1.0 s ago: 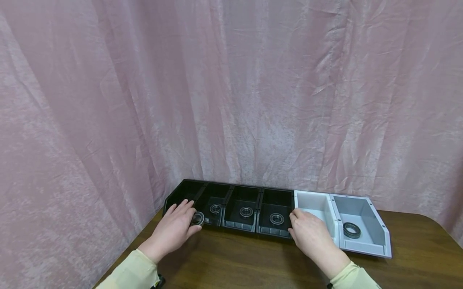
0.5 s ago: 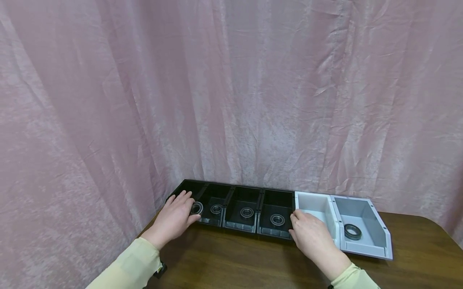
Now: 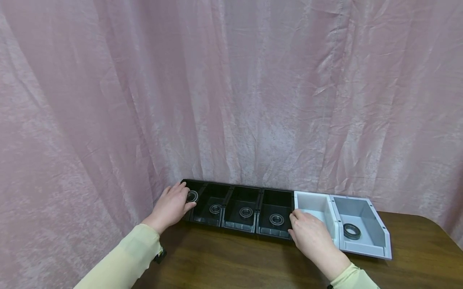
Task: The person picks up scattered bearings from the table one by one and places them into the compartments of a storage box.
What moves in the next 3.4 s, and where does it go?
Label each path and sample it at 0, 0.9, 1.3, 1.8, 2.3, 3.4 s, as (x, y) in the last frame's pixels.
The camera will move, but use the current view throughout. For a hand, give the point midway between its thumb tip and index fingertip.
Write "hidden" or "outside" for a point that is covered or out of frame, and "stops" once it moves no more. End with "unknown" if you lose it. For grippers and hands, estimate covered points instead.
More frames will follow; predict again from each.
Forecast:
metal ball bearing: (192, 196) (188, 188) (185, 187) (184, 189) (184, 192) (189, 201)
left hand: (190, 198) (186, 188) (183, 186) (182, 188) (181, 194) (185, 201)

